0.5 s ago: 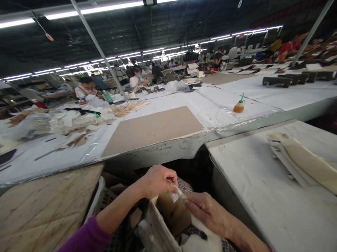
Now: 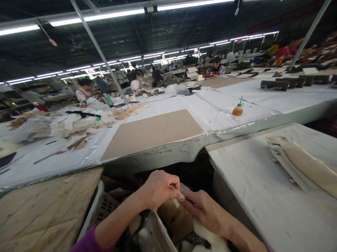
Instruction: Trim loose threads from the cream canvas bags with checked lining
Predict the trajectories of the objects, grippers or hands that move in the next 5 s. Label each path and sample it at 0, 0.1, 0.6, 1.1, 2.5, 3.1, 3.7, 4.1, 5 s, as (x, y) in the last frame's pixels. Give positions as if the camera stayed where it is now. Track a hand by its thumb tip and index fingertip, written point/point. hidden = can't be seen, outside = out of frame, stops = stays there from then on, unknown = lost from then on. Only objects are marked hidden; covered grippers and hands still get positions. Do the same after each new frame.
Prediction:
cream canvas bag: (176, 225) (170, 219) (166, 210) (167, 211) (169, 212) (166, 215) (166, 215) (170, 210) (169, 212)
left hand: (180, 195)/(177, 196) (176, 196)/(174, 197) (159, 192)/(163, 193) (157, 189)/(163, 193) (161, 190)/(161, 195) (160, 210)/(161, 194) (163, 198)/(164, 196) (164, 193)/(165, 196) (163, 194)/(165, 197)
right hand: (182, 203)/(182, 214) (178, 200)/(175, 209) (174, 206)/(167, 209) (175, 205)/(170, 210) unknown

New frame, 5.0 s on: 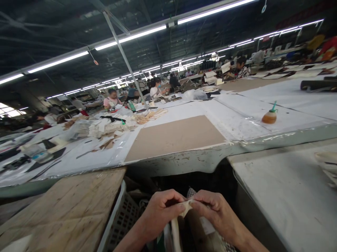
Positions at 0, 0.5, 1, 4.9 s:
cream canvas bag: (192, 228) (197, 240) (189, 233) hidden
left hand: (186, 206)/(187, 210) (187, 211)/(195, 217) (172, 213)/(181, 202) (212, 183)/(217, 211)
right hand: (192, 202)/(190, 211) (197, 208)/(193, 216) (201, 214)/(189, 196) (194, 202)/(194, 201)

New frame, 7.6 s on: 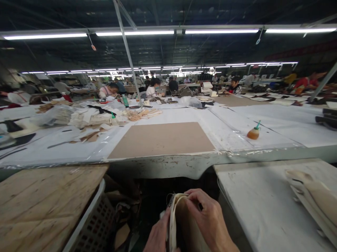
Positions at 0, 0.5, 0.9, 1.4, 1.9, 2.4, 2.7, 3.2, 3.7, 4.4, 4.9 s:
cream canvas bag: (185, 225) (186, 225) (189, 231) (185, 242) (181, 249) outside outside (181, 250) (179, 244) (184, 238) (188, 237)
small black thread snips: hidden hidden hidden hidden hidden outside outside outside (150, 236) hidden hidden
right hand: (188, 199)/(188, 207) (189, 198)/(190, 202) (184, 197)/(178, 199) (193, 193)/(186, 191) (196, 208)/(190, 205) (196, 211)/(191, 207) (196, 212)/(191, 207) (195, 213)/(190, 208) (196, 219)/(188, 213) (195, 216)/(186, 212) (195, 214)/(185, 201)

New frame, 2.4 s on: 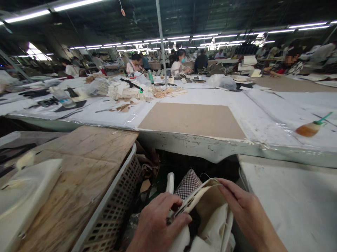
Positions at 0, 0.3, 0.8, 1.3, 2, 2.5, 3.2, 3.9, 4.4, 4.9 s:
cream canvas bag: (204, 218) (205, 219) (203, 209) (202, 205) (207, 202) (211, 202) (208, 198) (213, 201) (211, 200) (202, 201)
small black thread snips: (172, 216) (175, 210) (168, 210) (176, 191) hidden hidden hidden hidden hidden (199, 170)
left hand: (183, 214)/(182, 210) (184, 209)/(184, 209) (176, 199)/(178, 204) (182, 188)/(184, 193) (192, 186)/(202, 186) (204, 183)/(207, 188) (204, 174)/(207, 180) (203, 175)/(207, 182) (202, 176)/(206, 183) (201, 175)/(200, 171)
right hand: (221, 186)/(213, 181) (221, 187)/(213, 182) (220, 187)/(213, 182) (220, 192)/(211, 185) (221, 189)/(210, 184) (220, 188)/(210, 174) (216, 181)/(204, 178) (219, 186)/(208, 179) (220, 183)/(214, 193) (213, 188)/(207, 183)

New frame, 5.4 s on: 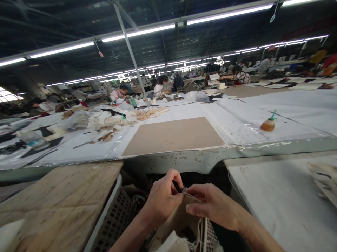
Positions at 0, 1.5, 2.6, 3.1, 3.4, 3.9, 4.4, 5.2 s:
cream canvas bag: (182, 228) (187, 227) (186, 243) (186, 239) (184, 230) (188, 227) (175, 223) (190, 236)
small black thread snips: (179, 188) hidden (151, 250) hidden hidden hidden hidden hidden
left hand: (179, 196)/(180, 188) (178, 200)/(180, 210) (159, 246)/(163, 241) (158, 232)/(159, 245) (180, 208)/(186, 205) (181, 200)/(187, 203) (174, 187)/(175, 191) (164, 200)/(162, 209)
right hand: (191, 209)/(187, 208) (191, 195)/(192, 207) (191, 197)/(190, 208) (191, 198)/(188, 207) (187, 201)/(183, 209) (192, 203)/(188, 211) (194, 196)/(187, 188) (209, 227)/(217, 251)

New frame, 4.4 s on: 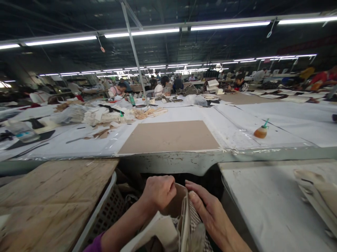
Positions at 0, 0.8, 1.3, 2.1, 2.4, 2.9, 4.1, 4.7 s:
cream canvas bag: (171, 220) (186, 232) (180, 235) (182, 235) (187, 234) (184, 232) (182, 229) (184, 235)
left hand: (171, 186)/(172, 190) (162, 197)/(160, 207) (164, 218)/(184, 210) (183, 212)/(182, 211) (185, 205)/(183, 211) (185, 207)/(183, 213) (185, 197)/(183, 204) (182, 201)/(182, 200)
right hand: (192, 194)/(184, 187) (205, 223)/(211, 247) (207, 237)/(203, 232) (202, 225)/(198, 215) (200, 220)/(199, 212) (199, 214)/(198, 214) (197, 212)/(196, 215) (196, 212)/(188, 214)

